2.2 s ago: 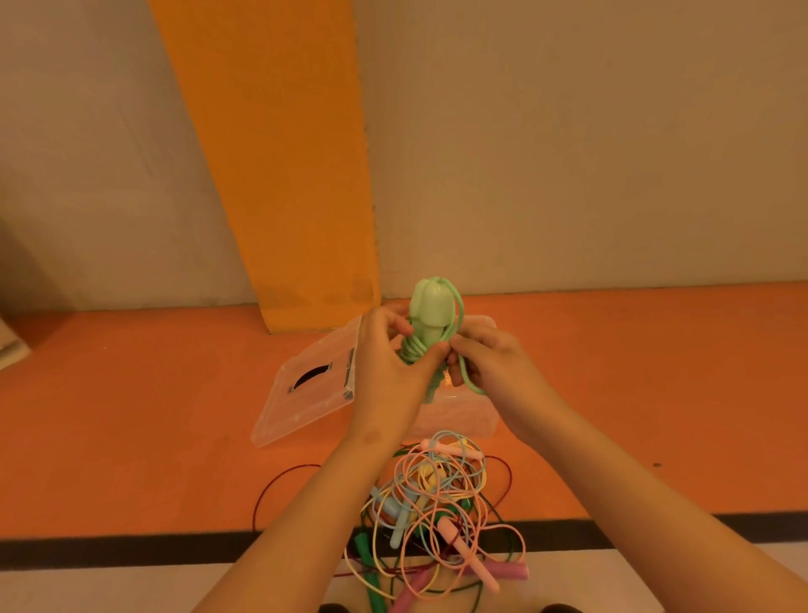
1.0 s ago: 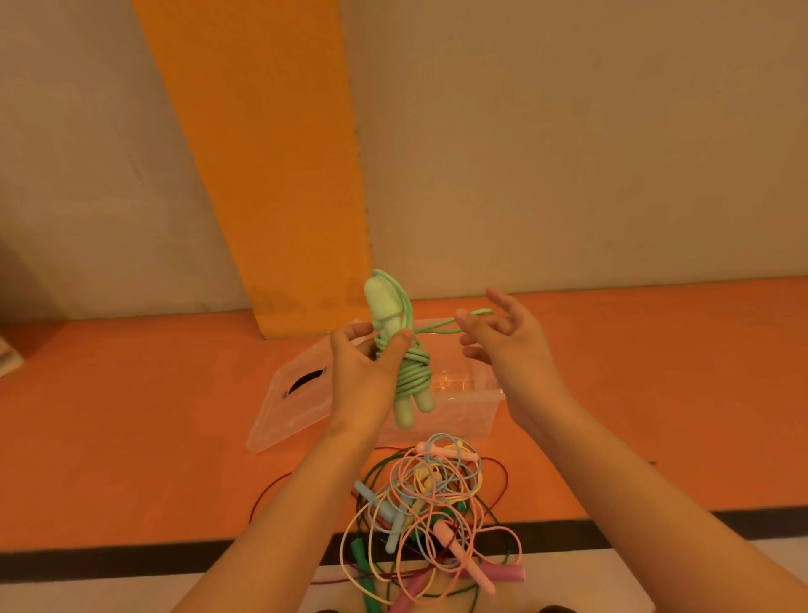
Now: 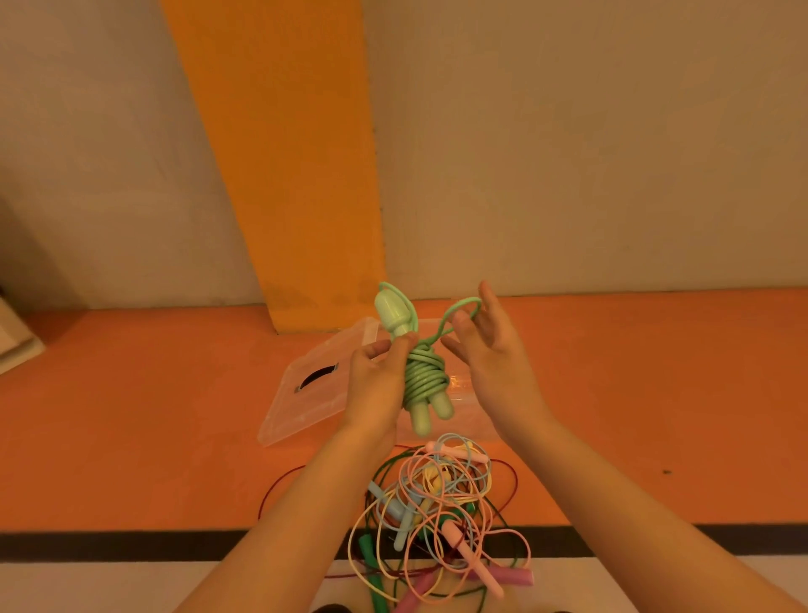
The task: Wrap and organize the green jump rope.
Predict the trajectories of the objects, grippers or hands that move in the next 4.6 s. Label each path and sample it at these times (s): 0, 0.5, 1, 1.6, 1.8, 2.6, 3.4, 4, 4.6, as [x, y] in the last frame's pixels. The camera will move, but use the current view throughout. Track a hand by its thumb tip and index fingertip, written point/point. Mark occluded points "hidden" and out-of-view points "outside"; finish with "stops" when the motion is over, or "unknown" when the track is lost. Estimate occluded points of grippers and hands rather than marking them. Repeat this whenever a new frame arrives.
light green jump rope: [419, 360] [423, 361] [449, 364] [438, 360] [437, 358] [426, 353] [435, 347] [428, 332] [426, 322]
left hand: [419, 326]/[401, 337] [426, 328]/[409, 341] [442, 342]/[443, 350] [430, 340]/[430, 342] [430, 337]/[429, 337] [432, 337]/[411, 329] [446, 344]/[416, 327] [443, 334]/[426, 311] [426, 323]/[428, 322]
right hand: [451, 316]/[479, 280] [431, 329]/[450, 280] [482, 285]/[459, 301] [465, 308]/[458, 326] [466, 305]/[444, 313] [438, 321]/[430, 325] [451, 332]/[451, 342] [449, 326]/[427, 318] [435, 326]/[418, 314]

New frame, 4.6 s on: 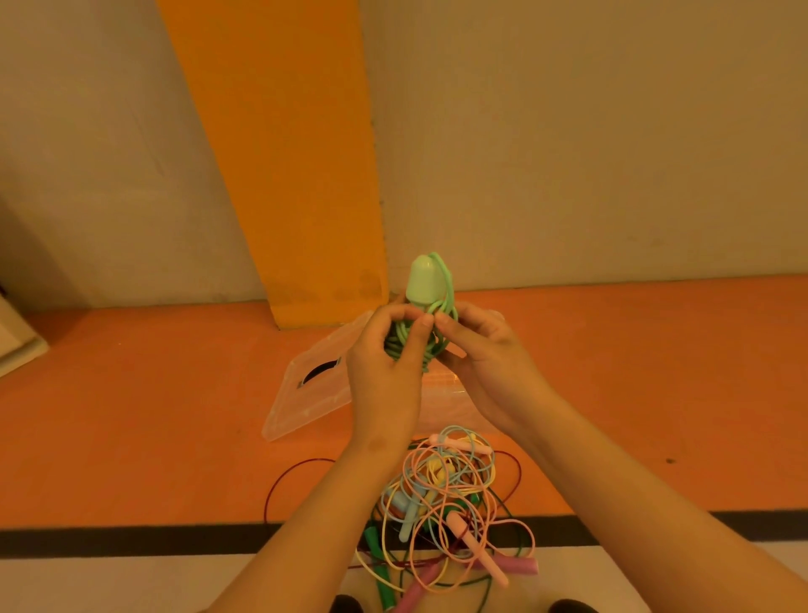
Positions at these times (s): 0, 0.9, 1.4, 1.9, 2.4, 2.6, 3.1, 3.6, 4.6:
light green jump rope: [428, 313] [433, 323] [428, 326] [437, 327] [439, 330] [441, 331] [446, 323] [449, 332] [442, 329]
left hand: [428, 315]/[430, 314] [434, 323]/[436, 324] [434, 329]/[425, 320] [433, 321]/[435, 333] [424, 309]/[428, 324] [425, 310]/[425, 325] [422, 312]/[427, 320] [432, 316]/[433, 327] [412, 323]/[407, 341]
right hand: [437, 317]/[419, 306] [453, 312]/[444, 318] [449, 308]/[439, 319] [445, 313]/[445, 306] [437, 312]/[433, 316] [450, 309]/[439, 319] [474, 302]/[470, 300] [465, 309]/[449, 316] [424, 340]/[435, 326]

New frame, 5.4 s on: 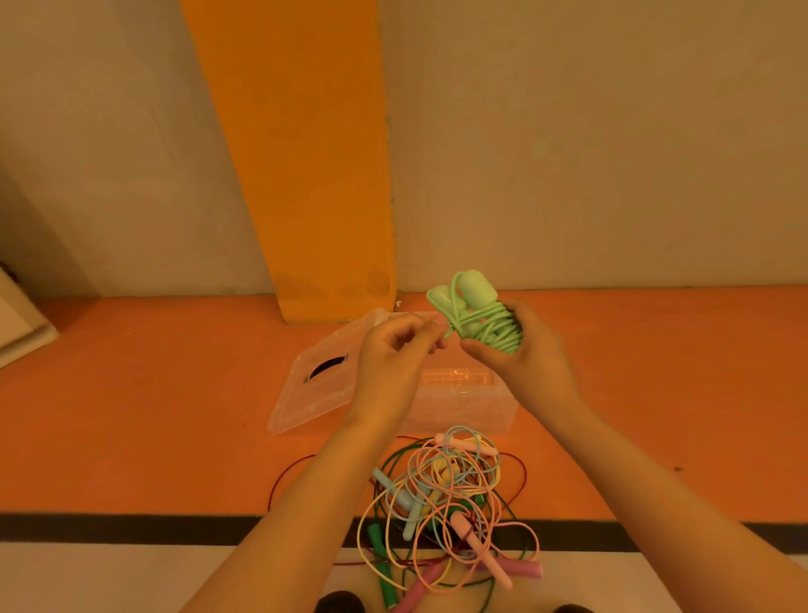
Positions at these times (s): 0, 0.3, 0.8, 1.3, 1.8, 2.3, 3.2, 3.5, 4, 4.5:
light green jump rope: [482, 320] [479, 319] [480, 324] [472, 325] [472, 325] [474, 333] [470, 342] [458, 341] [455, 352] [453, 376]
left hand: [445, 317]/[445, 347] [444, 332]/[421, 315] [456, 345]/[458, 363] [463, 341]/[453, 378] [426, 329]/[445, 345] [433, 315]/[428, 297] [463, 346]/[456, 330] [456, 342]/[449, 323] [451, 349]/[449, 326] [437, 374]/[442, 313]
right hand: [460, 343]/[482, 308] [459, 344]/[478, 301] [460, 353]/[480, 305] [452, 348]/[472, 304] [455, 334]/[461, 319] [478, 312]/[470, 325] [477, 310]/[458, 325] [472, 314]/[485, 282] [455, 341]/[438, 309] [445, 354]/[435, 339]

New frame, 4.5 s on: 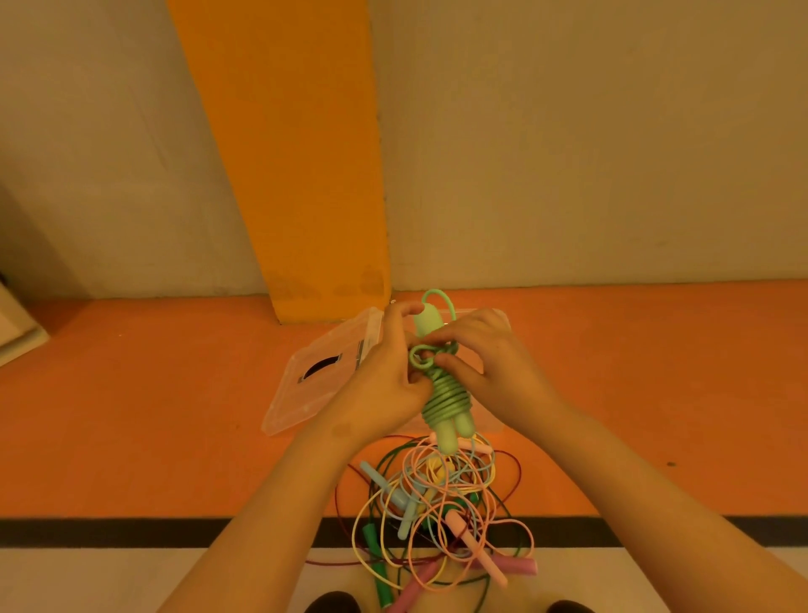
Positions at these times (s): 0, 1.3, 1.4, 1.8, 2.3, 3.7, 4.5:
light green jump rope: [442, 375] [451, 370] [454, 374] [450, 374] [451, 371] [425, 377] [450, 363]
left hand: [427, 374]/[431, 312] [445, 358]/[448, 349] [449, 363]/[452, 353] [450, 354]/[447, 339] [440, 344]/[443, 347] [427, 362]/[427, 334] [454, 357]/[450, 336]
right hand: [433, 354]/[425, 338] [443, 335]/[443, 310] [442, 339]/[459, 315] [444, 348]/[445, 329] [441, 354]/[439, 328] [434, 377]/[428, 343] [453, 349]/[446, 334]

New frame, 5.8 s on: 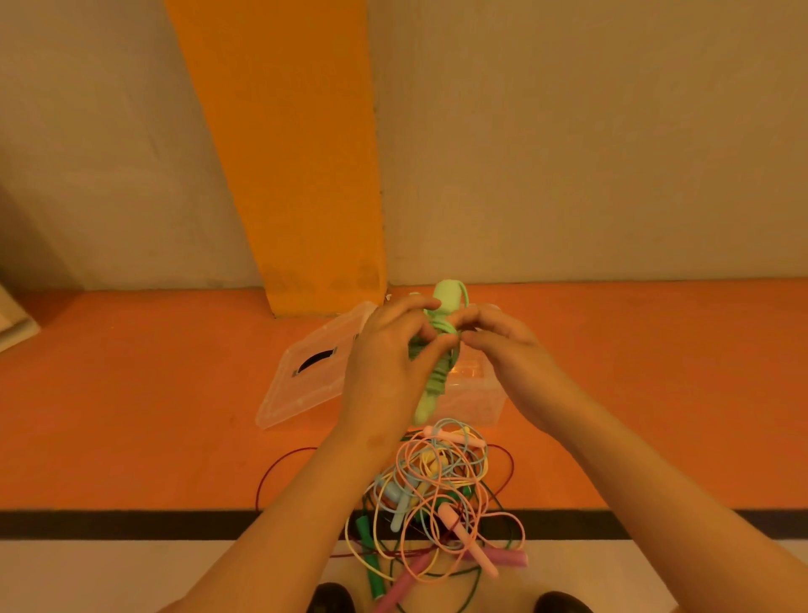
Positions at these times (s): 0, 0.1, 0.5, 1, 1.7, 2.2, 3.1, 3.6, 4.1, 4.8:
light green jump rope: [441, 348] [440, 344] [442, 342] [423, 338] [473, 320] [468, 311] [453, 331] [453, 329] [449, 314] [400, 360]
left hand: [452, 335]/[433, 347] [441, 330]/[429, 345] [431, 322]/[433, 335] [437, 326]/[404, 344] [442, 323]/[433, 340] [459, 341]/[421, 358] [441, 332]/[432, 323] [451, 328]/[437, 322] [449, 313]/[439, 313] [392, 357]/[383, 357]
right hand: [463, 340]/[448, 324] [466, 337]/[458, 307] [441, 335]/[429, 300] [424, 327]/[459, 269] [433, 342]/[473, 304] [442, 338]/[470, 302] [450, 330]/[458, 310] [456, 321]/[458, 310] [453, 307]/[459, 288] [396, 368]/[404, 350]

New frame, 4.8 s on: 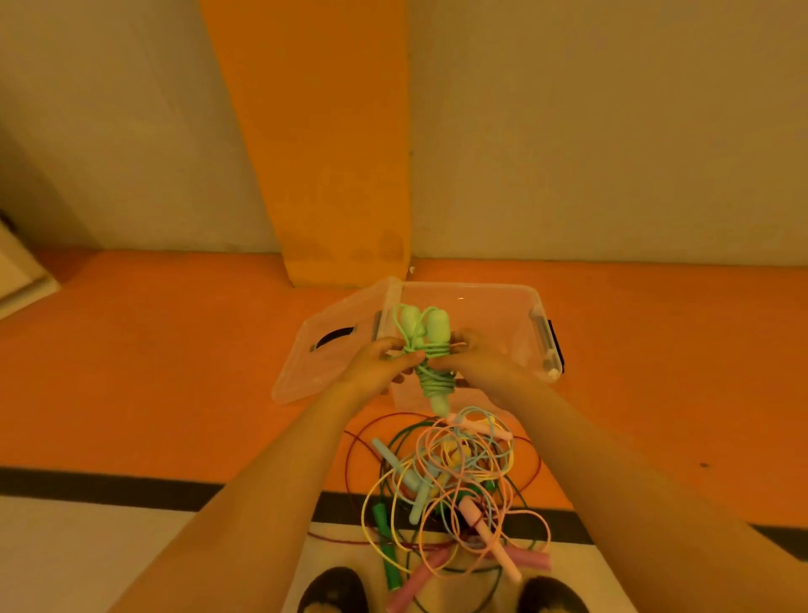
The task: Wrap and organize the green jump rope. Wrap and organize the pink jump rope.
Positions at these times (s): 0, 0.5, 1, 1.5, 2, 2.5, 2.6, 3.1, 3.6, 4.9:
light green jump rope: [432, 355] [410, 403] [415, 421] [415, 422] [414, 429] [416, 449] [416, 444] [410, 435] [389, 439] [405, 431]
tangled pile of multicolored jump ropes: [451, 495] [451, 495] [451, 495] [451, 495] [453, 501] [466, 507] [466, 506] [466, 506] [466, 506] [463, 500]
left hand: [423, 351]/[411, 348] [403, 417]/[401, 399] [392, 438]/[379, 419] [382, 448]/[364, 428] [408, 497]/[412, 494] [411, 484]/[402, 468] [412, 477]/[402, 460] [406, 456]/[408, 466] [391, 470]/[398, 462] [412, 463]/[398, 456]
right hand: [428, 365]/[437, 343] [404, 414]/[409, 396] [412, 430]/[415, 411] [416, 428]/[416, 405] [412, 430]/[415, 414] [408, 441]/[426, 433] [409, 438]/[426, 430] [407, 431]/[418, 426] [412, 464]/[398, 432] [438, 456]/[421, 425]

